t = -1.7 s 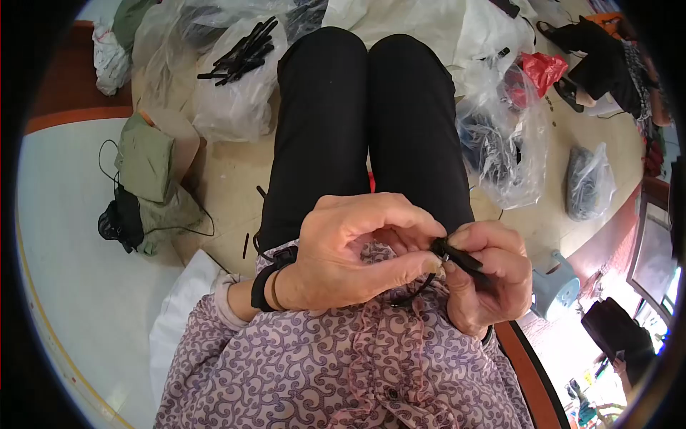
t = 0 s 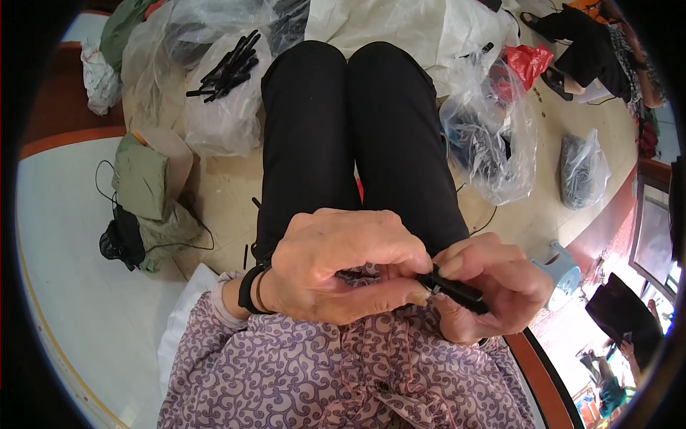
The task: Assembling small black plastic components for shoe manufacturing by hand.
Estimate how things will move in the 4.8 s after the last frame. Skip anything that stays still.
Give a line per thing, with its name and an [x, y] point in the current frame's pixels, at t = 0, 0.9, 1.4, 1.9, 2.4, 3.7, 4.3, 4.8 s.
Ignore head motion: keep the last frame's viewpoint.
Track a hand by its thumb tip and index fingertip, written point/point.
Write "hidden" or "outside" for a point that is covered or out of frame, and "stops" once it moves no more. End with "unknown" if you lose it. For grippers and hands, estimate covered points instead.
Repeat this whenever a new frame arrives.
black strap with metal buckle: [442, 286] [433, 265] [443, 251] [450, 203] [365, 156] [348, 162] [359, 149] [358, 152]
left hand: [420, 292]/[414, 265] [412, 276]/[415, 243] [419, 261]/[421, 228] [425, 210]/[428, 186] [351, 162]/[350, 149] [331, 165]/[331, 154] [349, 160]/[346, 140] [350, 164]/[348, 145]
right hand: [434, 291]/[467, 284] [419, 268]/[451, 262] [425, 252]/[466, 247] [438, 203]/[459, 193] [368, 162]/[370, 144] [345, 173]/[354, 151] [366, 152]/[362, 138] [369, 144]/[366, 139]

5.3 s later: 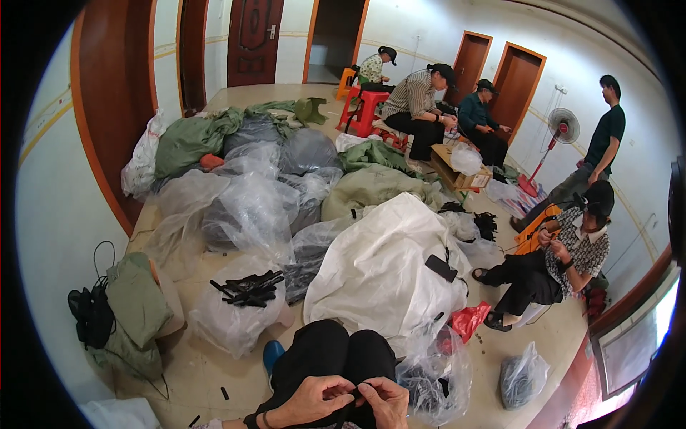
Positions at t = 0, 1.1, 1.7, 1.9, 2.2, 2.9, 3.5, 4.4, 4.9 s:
left hand: [352, 398]/[351, 390] [353, 396]/[354, 392] [348, 394]/[350, 389] [351, 395]/[353, 390] [351, 397]/[352, 393] [355, 399]/[351, 394] [361, 401]/[358, 395] [354, 397]/[358, 390] [347, 402]/[346, 406]
right hand: [362, 386]/[359, 386] [362, 388]/[360, 387] [362, 392]/[365, 387] [359, 393]/[361, 388] [361, 391]/[359, 391] [366, 390]/[366, 391] [371, 393]/[373, 393] [363, 389]/[361, 386] [360, 393]/[361, 388]

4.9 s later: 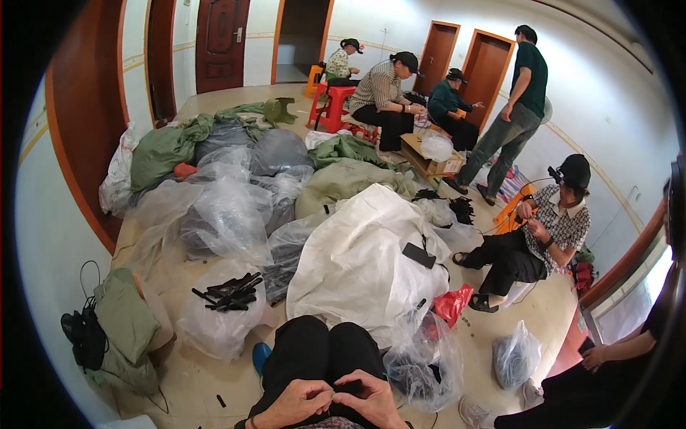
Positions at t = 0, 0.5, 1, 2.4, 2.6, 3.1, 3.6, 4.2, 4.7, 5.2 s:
black strap with metal buckle: [334, 389] [343, 398] [352, 405] [345, 393] [344, 395] [338, 395] [345, 403] [354, 395] stops
left hand: [334, 397]/[334, 402] [332, 404]/[329, 416] [339, 409]/[336, 421] [329, 401]/[321, 401] [347, 409]/[340, 401] [332, 400]/[328, 399] [342, 412]/[336, 420] [355, 402]/[348, 415] [350, 393]/[355, 394] [347, 397]/[351, 388]
right hand: [344, 387]/[343, 382] [339, 402]/[336, 390] [343, 410]/[346, 400] [343, 396]/[350, 396] [338, 394]/[349, 396] [344, 400]/[343, 397] [349, 398]/[341, 402] [353, 392]/[349, 389] [366, 395]/[368, 388] [366, 402]/[371, 388]

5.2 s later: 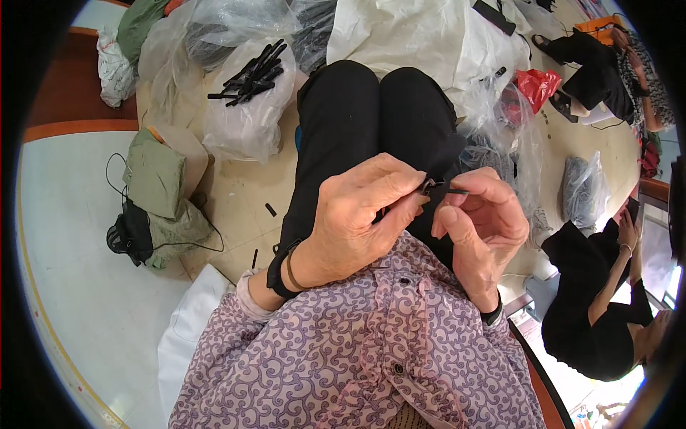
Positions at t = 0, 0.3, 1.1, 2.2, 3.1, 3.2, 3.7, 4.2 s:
black strap with metal buckle: [431, 187] [443, 189] [444, 185] [439, 187] [431, 202] [428, 207] [423, 209] [423, 195]
left hand: [413, 195]/[421, 178] [422, 198]/[429, 181] [428, 194]/[431, 183] [416, 190]/[426, 177] [422, 214]/[420, 193] [417, 219]/[419, 199] [420, 226]/[412, 211] [408, 207]/[410, 209]
right hand: [444, 210]/[456, 183] [455, 214]/[463, 195] [484, 179]/[462, 176] [456, 186]/[457, 195] [449, 194]/[434, 175] [446, 197]/[436, 184] [439, 192]/[433, 192] [432, 224]/[443, 161]

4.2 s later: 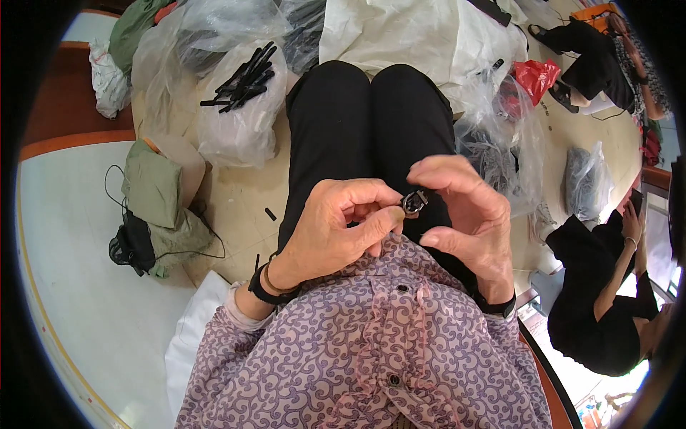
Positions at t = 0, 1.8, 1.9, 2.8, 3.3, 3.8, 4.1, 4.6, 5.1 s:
black strap with metal buckle: [414, 202] [480, 109] [484, 111] [531, 103] hidden hidden hidden hidden hidden
a few black buckled straps: [495, 66] [495, 66] [495, 66] [529, 74] hidden hidden hidden hidden hidden
clear plastic bag holding black straps: [502, 145] [502, 145] [502, 145] [502, 145] [497, 158] [509, 156] [492, 150] [497, 159] [501, 151]
left hand: [398, 214]/[402, 215] [322, 132]/[330, 142] [322, 133]/[330, 143] [318, 118]/[325, 132] [322, 114]/[331, 125] [322, 113]/[333, 123] [250, 133]/[259, 136] [274, 148]/[281, 145] [234, 122]/[233, 117]
right hand: [423, 232]/[433, 166] [471, 95]/[471, 96] [478, 98]/[477, 99] [523, 84]/[520, 88] [514, 171]/[516, 162] [494, 187]/[492, 172] [471, 191]/[471, 176] [450, 222]/[446, 218] [477, 194]/[477, 189]

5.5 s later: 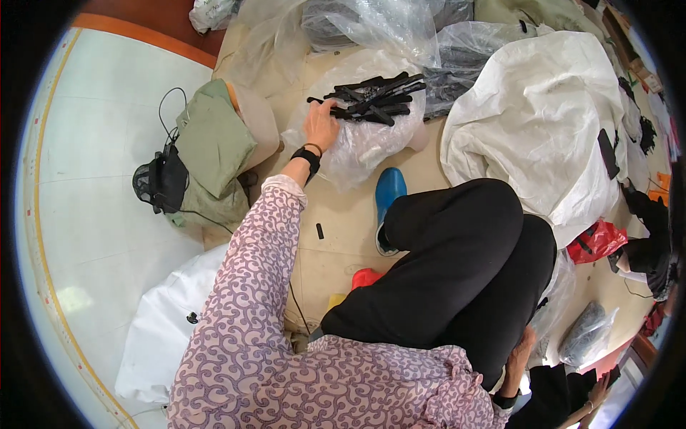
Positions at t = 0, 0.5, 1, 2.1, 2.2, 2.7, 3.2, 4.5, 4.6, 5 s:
bundle of black straps: [372, 99] [373, 99] [375, 98] [375, 89] [375, 89] [377, 92] [382, 91] [332, 67] [322, 67] [309, 101]
left hand: [329, 117]/[334, 104] [330, 124]/[329, 117] [328, 104]/[327, 101] [364, 104]/[365, 86] [364, 98]/[363, 84] [365, 113]/[366, 79] [372, 104]/[374, 81] [343, 78]/[340, 76] [336, 78]/[333, 76] [326, 104]/[324, 107]

